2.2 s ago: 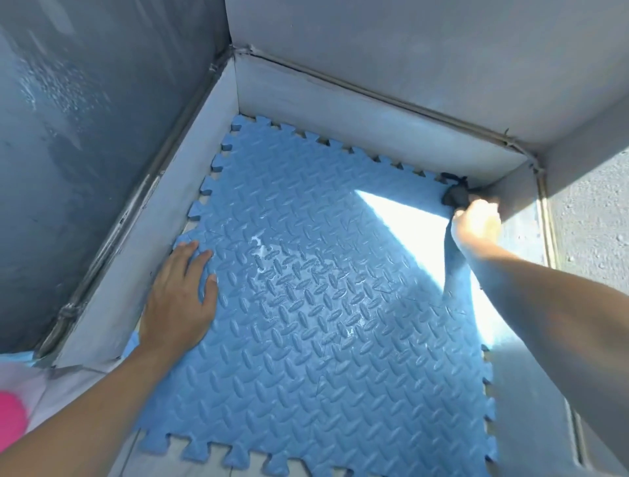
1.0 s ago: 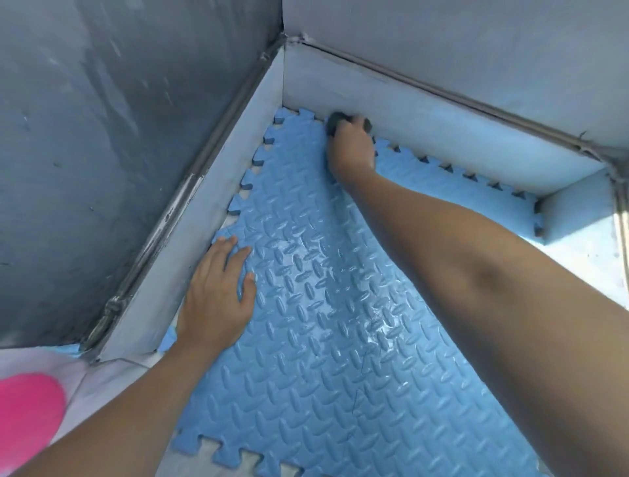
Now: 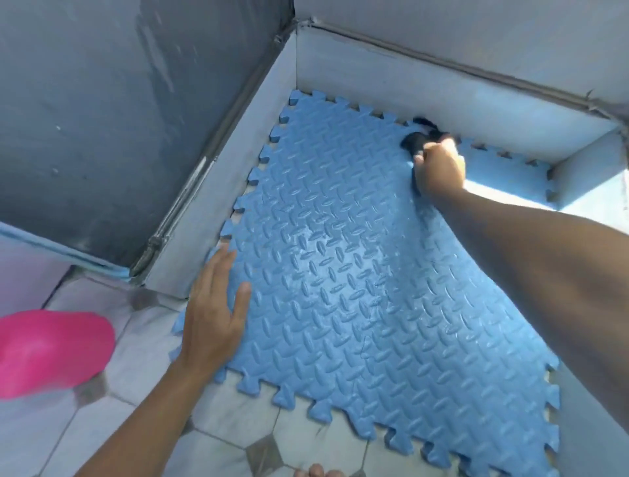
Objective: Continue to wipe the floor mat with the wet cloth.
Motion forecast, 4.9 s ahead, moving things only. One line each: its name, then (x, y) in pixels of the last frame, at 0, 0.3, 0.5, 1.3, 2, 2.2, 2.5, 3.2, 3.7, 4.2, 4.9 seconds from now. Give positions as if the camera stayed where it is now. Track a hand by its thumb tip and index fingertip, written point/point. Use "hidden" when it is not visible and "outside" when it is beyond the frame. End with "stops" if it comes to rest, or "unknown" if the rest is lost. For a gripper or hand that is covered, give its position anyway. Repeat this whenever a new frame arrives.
black and yellow cloth: (423, 141) (250, 208) (263, 347) (312, 308) (482, 270) (384, 373) (467, 446) (409, 136) (493, 141) (387, 254) (395, 252)
left hand: (243, 282)/(231, 254) (228, 293)/(204, 260) (230, 295)/(206, 260) (251, 298)/(240, 267) (252, 299)/(240, 268) (255, 290)/(239, 272) (301, 231)/(284, 203) (302, 227)/(283, 198) (302, 226)/(283, 197) (301, 227)/(283, 196) (270, 250)/(262, 237)
right hand: (418, 156)/(422, 157) (266, 233)/(260, 222) (285, 357)/(266, 349) (322, 324)/(307, 308) (456, 273)/(448, 261) (398, 379)/(383, 370) (495, 456)/(471, 442) (392, 161)/(393, 153) (499, 157)/(501, 146) (392, 286)/(378, 268) (381, 230)/(370, 226)

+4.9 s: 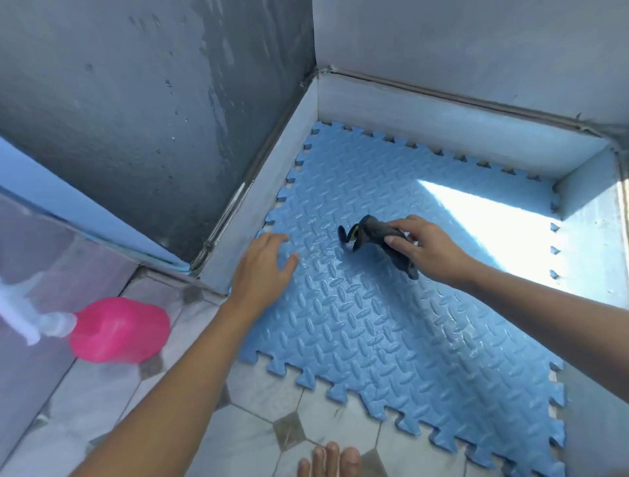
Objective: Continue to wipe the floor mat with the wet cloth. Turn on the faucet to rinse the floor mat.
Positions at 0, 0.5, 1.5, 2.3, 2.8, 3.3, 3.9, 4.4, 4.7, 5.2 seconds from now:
blue foam floor mat: (408, 275) (408, 275) (397, 274) (404, 225) (357, 192) (330, 157) (343, 176) (335, 179) (276, 147) (298, 140)
black and yellow cloth: (381, 241) (197, 323) (155, 319) stops
left hand: (295, 254)/(289, 244) (152, 345)/(149, 346) (257, 279)/(230, 296) (264, 160)/(227, 181) outside/(146, 13) outside outside/(148, 1) (248, 16)/(177, 34) outside outside
right hand: (388, 237)/(379, 234) (193, 314)/(191, 315) (355, 89)/(343, 92) unknown

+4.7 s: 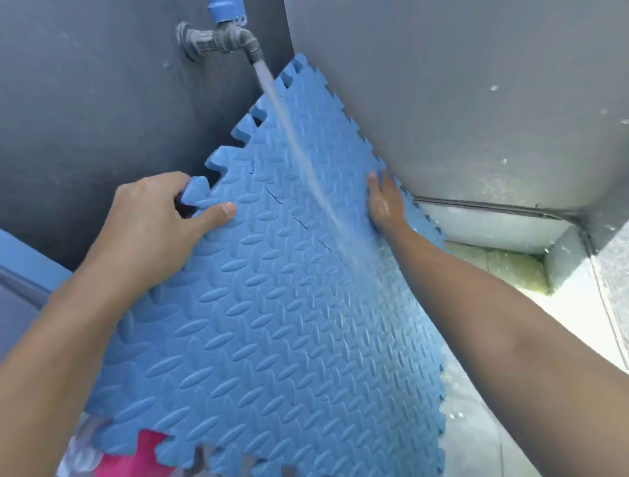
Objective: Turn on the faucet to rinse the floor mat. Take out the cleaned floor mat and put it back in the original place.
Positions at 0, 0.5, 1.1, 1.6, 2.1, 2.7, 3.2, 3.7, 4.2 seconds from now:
blue foam floor mat: (290, 290) (305, 278) (300, 296) (295, 289) (323, 246) hidden hidden hidden hidden
blue faucet handle: (228, 10) (228, 10) (228, 10) outside outside stops
left hand: (234, 199)/(186, 218) (243, 196)/(200, 212) (244, 197)/(197, 216) (238, 203)/(188, 222) (272, 193)/(235, 209) unknown
right hand: (370, 175)/(382, 177) (261, 288)/(287, 249) (400, 232)/(403, 231) outside/(278, 39) (291, 62)/(300, 88) unknown

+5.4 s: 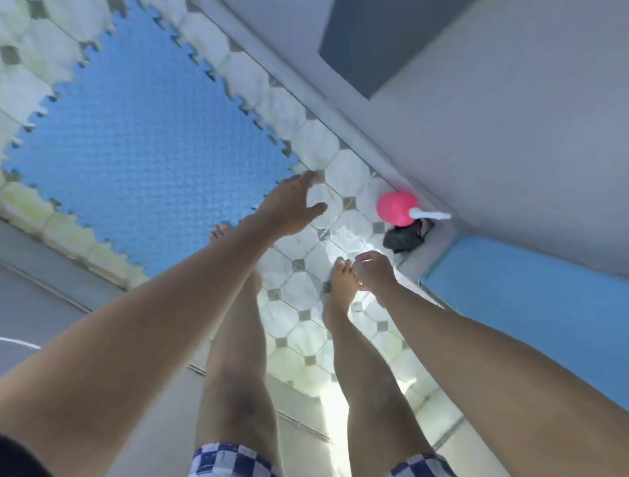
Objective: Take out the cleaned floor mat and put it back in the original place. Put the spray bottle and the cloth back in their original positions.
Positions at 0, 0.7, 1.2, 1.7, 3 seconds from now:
black and yellow cloth: (406, 236) (418, 252) (432, 272) outside outside
pink spray bottle: (399, 208) (412, 219) (409, 263) outside outside
left hand: (324, 205)/(314, 181) (416, 223)/(418, 214) (426, 268)/(420, 251) unknown

